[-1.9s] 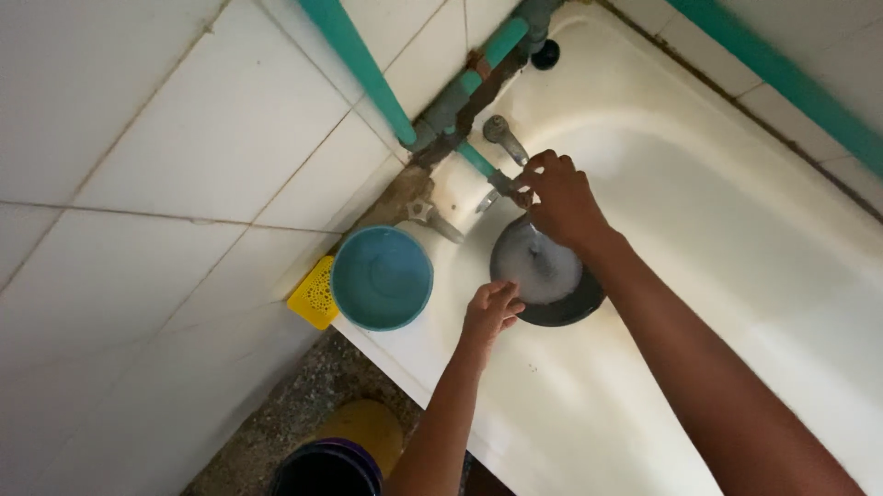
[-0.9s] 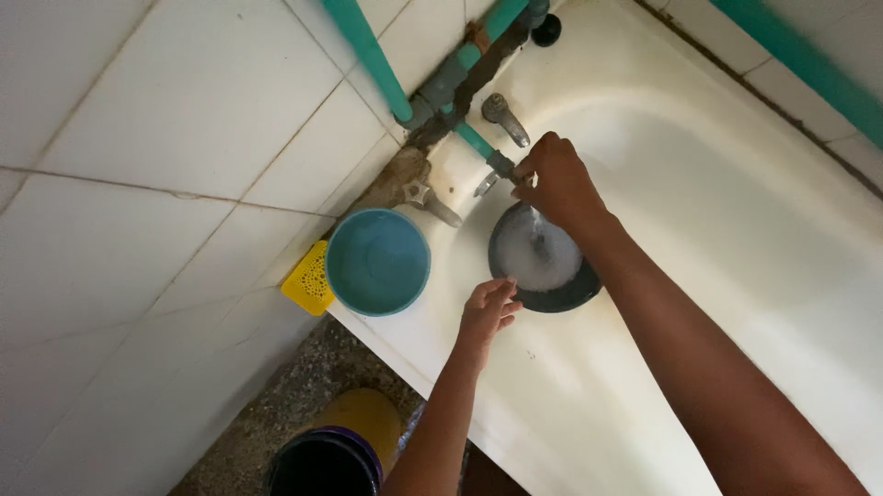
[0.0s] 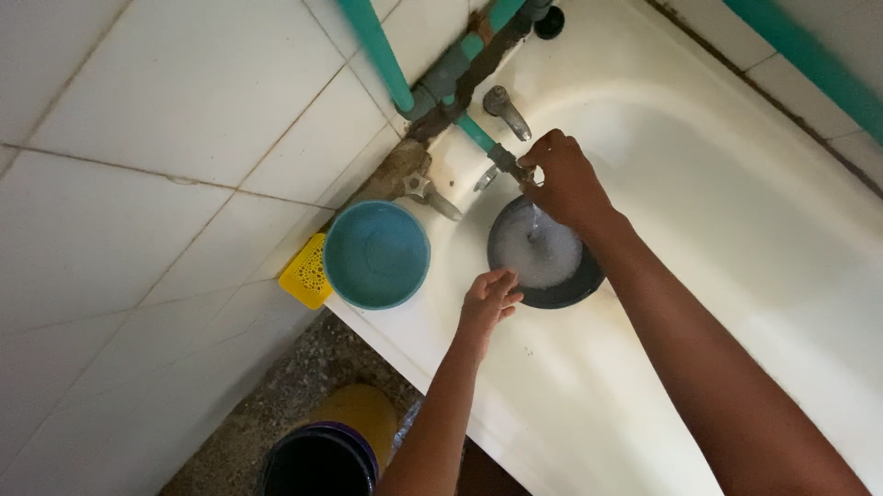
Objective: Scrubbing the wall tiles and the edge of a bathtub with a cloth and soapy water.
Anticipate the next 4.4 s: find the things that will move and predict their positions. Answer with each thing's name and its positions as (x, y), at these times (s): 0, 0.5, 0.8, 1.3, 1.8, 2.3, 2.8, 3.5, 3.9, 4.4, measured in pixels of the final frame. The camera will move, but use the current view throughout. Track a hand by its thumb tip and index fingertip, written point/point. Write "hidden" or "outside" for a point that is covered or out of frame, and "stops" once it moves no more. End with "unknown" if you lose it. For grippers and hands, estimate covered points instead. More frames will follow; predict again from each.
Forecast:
brass tap handle: (528, 172) (527, 174) (521, 173) (525, 168) (524, 155) (523, 142) (523, 146) (522, 147) (521, 152) (519, 162)
left hand: (510, 272)/(508, 272) (522, 254)/(517, 255) (525, 265)/(519, 266) (516, 265)/(511, 266) (509, 265)/(508, 264) (508, 267)/(504, 269) (509, 265)/(506, 267) (508, 266)/(504, 268) (506, 267)/(503, 268) (504, 257)/(504, 258)
right hand: (524, 190)/(521, 167) (519, 193)/(520, 175) (513, 187)/(524, 172) (507, 165)/(526, 167) (504, 151)/(533, 166) (509, 134)/(525, 151) (517, 152)/(518, 138) (520, 155)/(512, 146) (514, 160)/(512, 161) (512, 170)/(519, 160)

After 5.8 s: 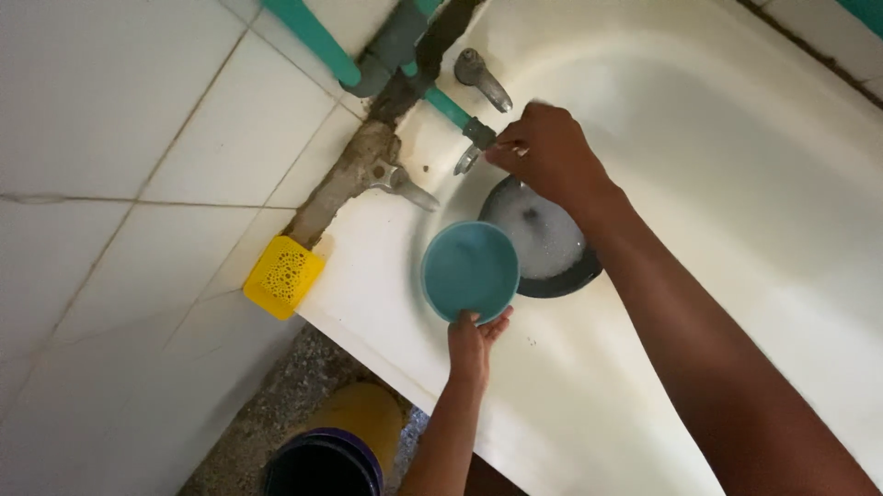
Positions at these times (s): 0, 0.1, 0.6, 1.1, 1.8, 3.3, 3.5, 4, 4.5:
teal plastic bowl: (470, 273) (473, 268) (501, 268) (508, 272) (541, 279) (544, 267) (528, 279) (526, 262) (540, 259)
brass tap handle: (504, 146) hidden hidden hidden (521, 188) stops
left hand: (473, 311)/(480, 307) (471, 304)/(484, 299) (491, 313)/(477, 296) (484, 306)/(479, 300) (509, 307)/(485, 281) (490, 285)/(488, 258) (486, 289)/(471, 275) (487, 298)/(475, 277) (492, 280)/(471, 255)
right hand: (489, 140)/(508, 137) (498, 150)/(500, 147) (483, 162)/(498, 168) (467, 179)/(465, 177) (620, 214)/(601, 220) (608, 248)/(592, 255) (601, 250)/(585, 261) (601, 255)/(587, 267) (569, 268)/(569, 254)

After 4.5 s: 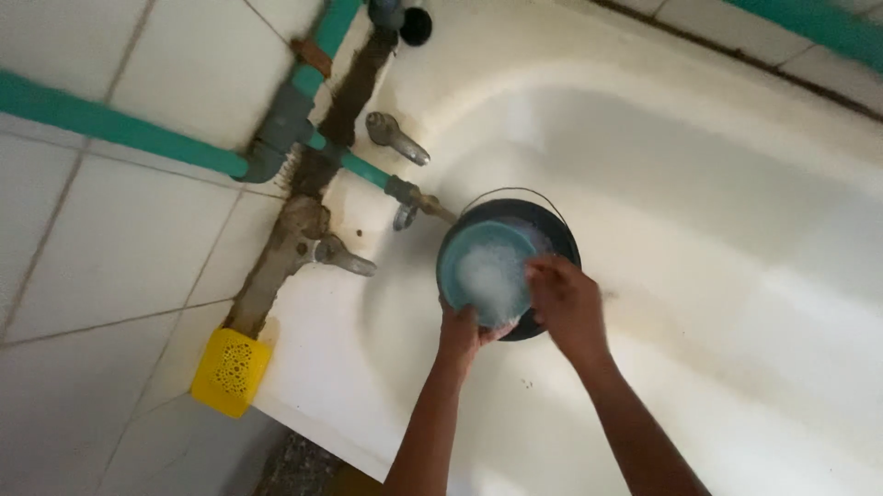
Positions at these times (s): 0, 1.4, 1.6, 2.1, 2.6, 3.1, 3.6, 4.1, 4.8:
teal plastic bowl: (490, 273) (536, 342) (647, 418) outside hidden hidden hidden hidden hidden
left hand: (473, 297)/(454, 277) (514, 374)/(492, 336) (626, 460)/(604, 401) outside unknown
right hand: (532, 275)/(532, 262) (638, 387)/(639, 361) (726, 430)/(720, 414) outside unknown

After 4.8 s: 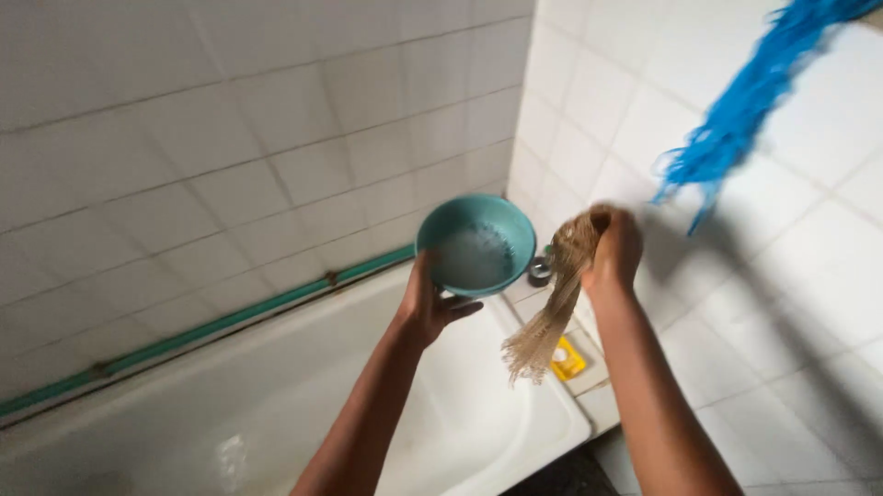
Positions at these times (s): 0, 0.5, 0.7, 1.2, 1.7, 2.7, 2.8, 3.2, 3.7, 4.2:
teal plastic bowl: (475, 245) (371, 358) (356, 384) (332, 392) (325, 414) (295, 432) (293, 434) (297, 447) (319, 420) (295, 408)
brown mesh scrubbing cloth: (559, 289) (421, 458) (407, 485) (457, 477) (454, 494) (403, 421) (404, 440) (385, 444) (354, 494) (365, 464)
left hand: (432, 247)/(448, 257) (329, 357)/(346, 367) (315, 383)/(329, 397) (292, 404)/(312, 410) (284, 427)/(303, 432) (256, 449)/(276, 456) (255, 452)/(277, 458) (263, 466)/(272, 473) (291, 448)/(299, 444) (287, 438)/(280, 438)
right hand: (611, 212)/(599, 207) (422, 419)/(415, 432) (414, 426)/(419, 442) (445, 480)/(459, 479) (446, 485)/(466, 487) (407, 371)/(407, 377) (417, 384)/(399, 407) (385, 410)/(377, 422) (337, 468)/(346, 446) (371, 427)/(367, 432)

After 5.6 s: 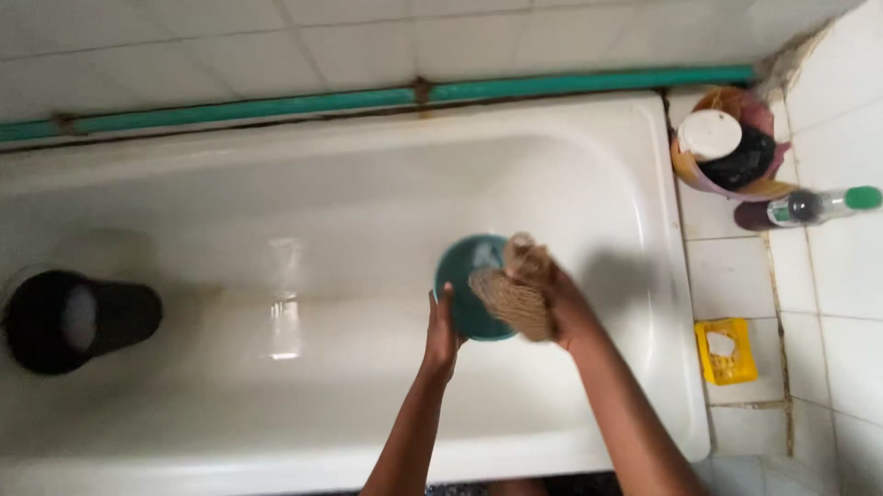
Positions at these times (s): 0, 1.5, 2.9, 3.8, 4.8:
teal plastic bowl: (481, 285) (526, 218) (555, 247) (592, 241) (600, 277)
brown mesh scrubbing cloth: (517, 289) (582, 115) (635, 170) (656, 168) (668, 240)
left hand: (443, 290)/(443, 285) (496, 223)/(483, 230) (524, 237)/(509, 246) (568, 235)/(543, 240) (569, 270)/(550, 272)
right hand: (518, 268)/(508, 268) (564, 122)/(582, 98) (633, 169)/(649, 146) (663, 183)/(669, 156) (667, 259)/(685, 230)

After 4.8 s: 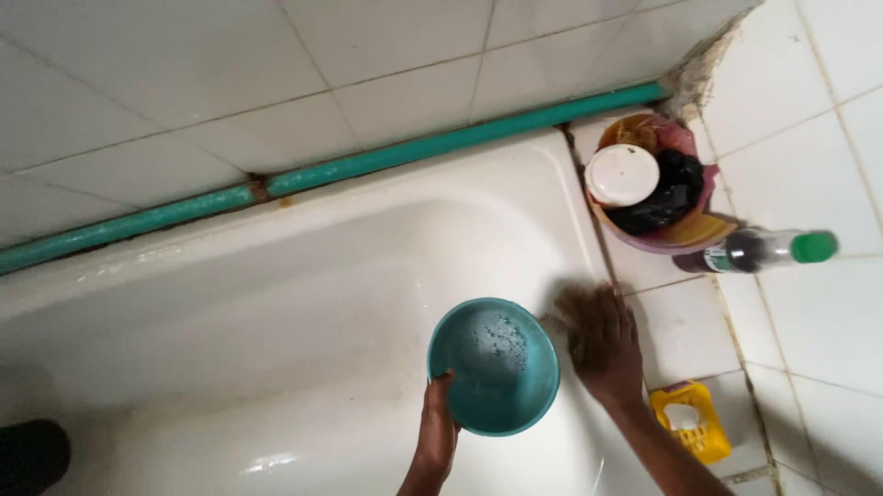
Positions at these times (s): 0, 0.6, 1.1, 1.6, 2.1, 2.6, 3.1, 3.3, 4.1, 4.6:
teal plastic bowl: (493, 366) (454, 384) outside (8, 223) (176, 188) (159, 204) (116, 168) (141, 170) (119, 221) (86, 234)
brown mesh scrubbing cloth: (573, 306) (548, 391) (518, 324) outside hidden hidden hidden hidden hidden hidden
left hand: (439, 373)/(440, 360) (382, 405)/(394, 374) outside/(116, 397) outside outside/(115, 229) outside/(133, 248) outside/(103, 215) outside/(127, 221) outside/(93, 251) outside/(54, 251)
right hand: (576, 329)/(589, 291) (543, 404)/(536, 403) (425, 392)/(437, 347) outside unknown

